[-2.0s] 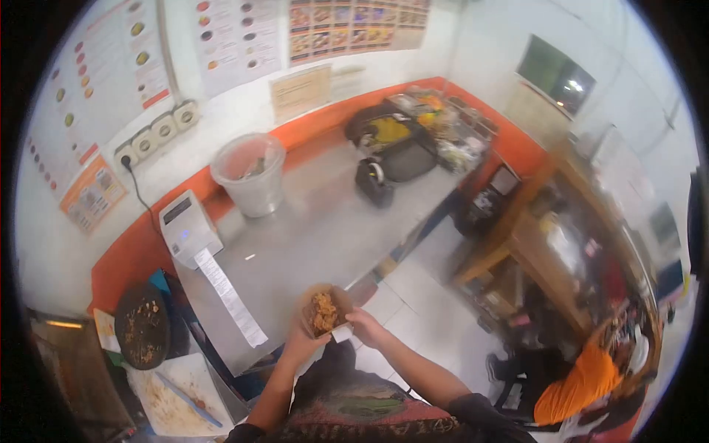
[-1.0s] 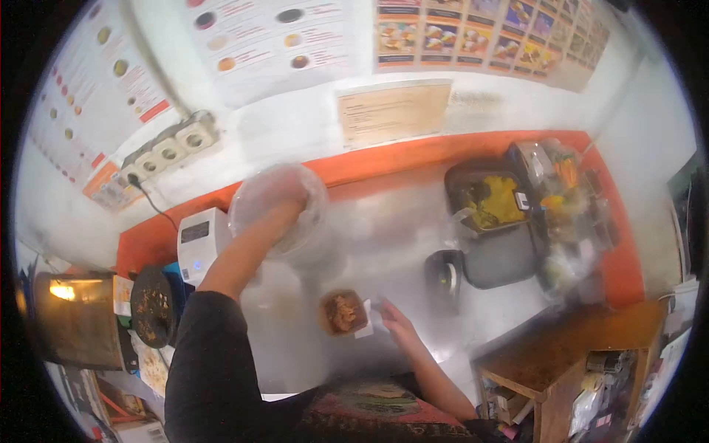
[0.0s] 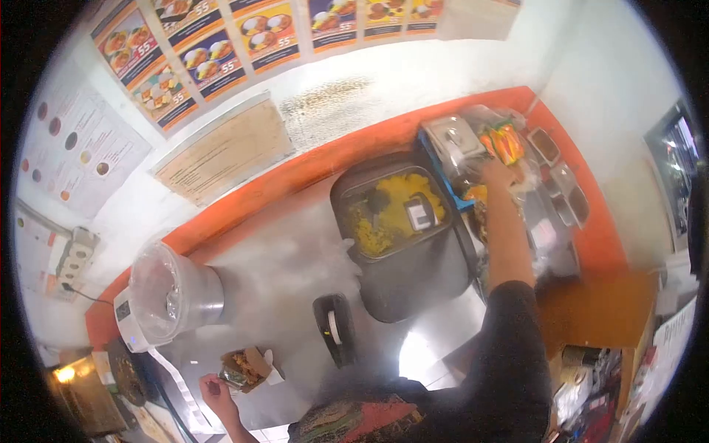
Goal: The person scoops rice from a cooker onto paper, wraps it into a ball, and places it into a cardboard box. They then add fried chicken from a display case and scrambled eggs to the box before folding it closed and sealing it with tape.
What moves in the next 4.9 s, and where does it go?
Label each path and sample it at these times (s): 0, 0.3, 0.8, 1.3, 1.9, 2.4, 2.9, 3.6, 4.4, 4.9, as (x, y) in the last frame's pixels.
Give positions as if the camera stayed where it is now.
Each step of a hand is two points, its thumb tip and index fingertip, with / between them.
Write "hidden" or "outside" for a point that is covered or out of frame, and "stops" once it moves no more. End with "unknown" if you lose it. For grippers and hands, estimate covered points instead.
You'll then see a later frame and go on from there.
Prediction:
red sauce packet: hidden hidden (497, 148) (319, 330) (230, 376) (242, 370) hidden hidden hidden hidden
black mesh food cover: (401, 235) (401, 235) (401, 235) (401, 235) (401, 235) (401, 235) (400, 236) (411, 212) (409, 116) (408, 115)
left hand: (218, 379)/(216, 380) (221, 378)/(218, 379) (224, 383)/(220, 381) (227, 384)/(220, 377) (219, 397)/(215, 390) (239, 385)/(235, 373) (314, 398)/(320, 389) (414, 308)/(420, 302) (378, 160)/(391, 161) (378, 266)/(378, 259)
right hand: (485, 167)/(486, 167) (482, 170)/(486, 169) (494, 155)/(499, 154) (326, 331)/(330, 325) (228, 371)/(223, 364) (257, 368)/(249, 361) (419, 314)/(419, 313) (432, 302)/(432, 290) (385, 207)/(391, 206) (401, 216)/(401, 213)

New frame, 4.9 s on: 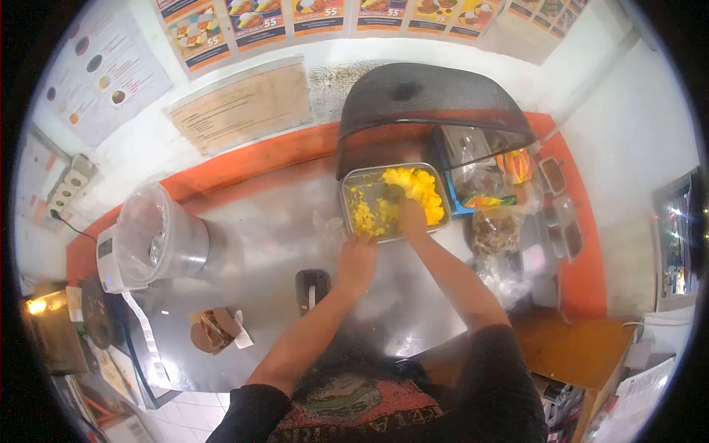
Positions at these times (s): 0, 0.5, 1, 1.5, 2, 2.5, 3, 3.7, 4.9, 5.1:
metal serving spoon: (397, 195) (391, 202) (379, 201) (375, 220) (394, 210) (367, 228) (376, 206) (371, 229) (206, 338) (204, 336)
scoop of scrambled egg: hidden hidden hidden hidden hidden hidden hidden (363, 229) (212, 328) (210, 324)
left hand: (370, 251)/(370, 244) (364, 248)/(363, 243) (366, 246)/(356, 240) (367, 247)/(355, 240) (366, 245)/(354, 239) (364, 244)/(354, 237) (365, 245)/(353, 238) (364, 244)/(353, 238) (210, 338)/(199, 335) (205, 338)/(198, 336)
right hand: (401, 208)/(402, 206) (400, 213)/(401, 216) (384, 215)/(385, 216) (383, 228)/(384, 227) (389, 222)/(392, 223) (376, 234)/(377, 233) (382, 216)/(385, 217) (379, 232)/(383, 235) (214, 336)/(219, 337) (211, 335)/(215, 335)

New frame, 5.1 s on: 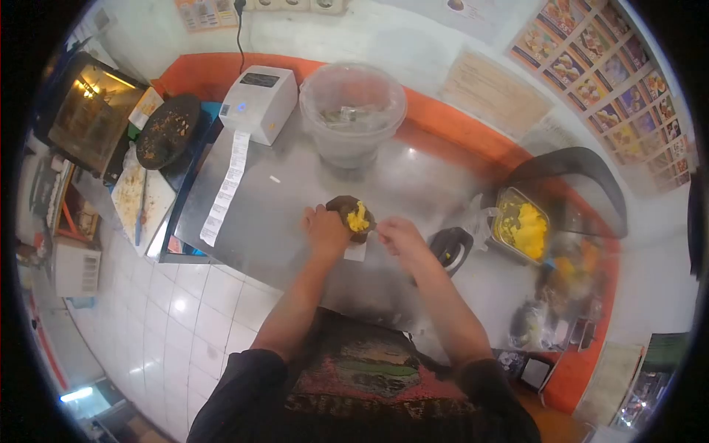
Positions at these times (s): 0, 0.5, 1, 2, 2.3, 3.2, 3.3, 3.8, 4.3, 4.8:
metal serving spoon: (366, 224) (365, 234) (474, 203) hidden hidden hidden hidden hidden hidden hidden
scoop of scrambled egg: (357, 218) (359, 238) (360, 234) (360, 234) (360, 234) (360, 234) (360, 234) (360, 234) hidden hidden
left hand: (348, 227)/(335, 222) (333, 229)/(330, 226) (342, 240)/(351, 230) (342, 278)/(349, 261) (341, 278)/(347, 261) (333, 269)/(335, 256) (325, 259)/(323, 247) (329, 243)/(331, 234) (335, 247)/(337, 238) (337, 236)/(333, 233)
right hand: (378, 227)/(380, 230) (370, 238)/(376, 233) (478, 219)/(475, 218) (358, 258)/(359, 255) (359, 255)/(359, 252) (370, 251)/(373, 241) (372, 245)/(379, 224) (363, 231)/(364, 201) (348, 234)/(347, 209) (351, 249)/(350, 220)

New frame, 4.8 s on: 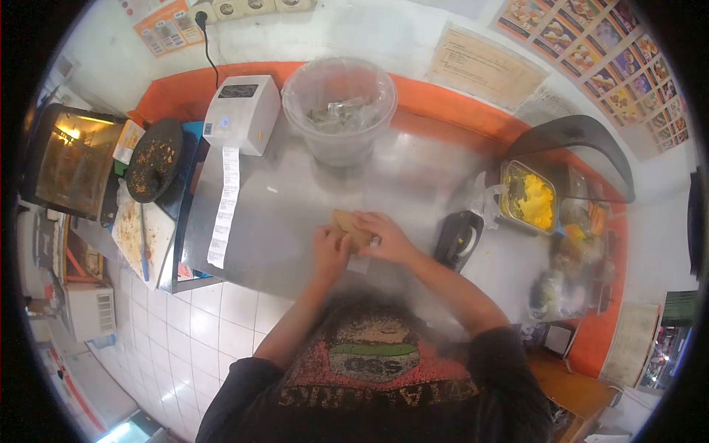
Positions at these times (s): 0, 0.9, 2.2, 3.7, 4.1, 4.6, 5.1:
brown cardboard food box: (352, 229) (359, 260) (362, 287) stops
strip of clear tape: hidden hidden hidden hidden hidden (463, 268) (436, 285)
left hand: (345, 240)/(341, 237) (351, 263)/(355, 243) (355, 288)/(357, 285) (349, 280)/(346, 268) (353, 285)/(340, 264) (337, 281)/(321, 257) (330, 276)/(318, 256)
right hand: (362, 251)/(356, 222) (367, 266)/(365, 253) (363, 290)/(365, 283) (364, 276)/(366, 269) (403, 267)/(404, 261) (468, 263)/(473, 266) (433, 284)/(431, 285)

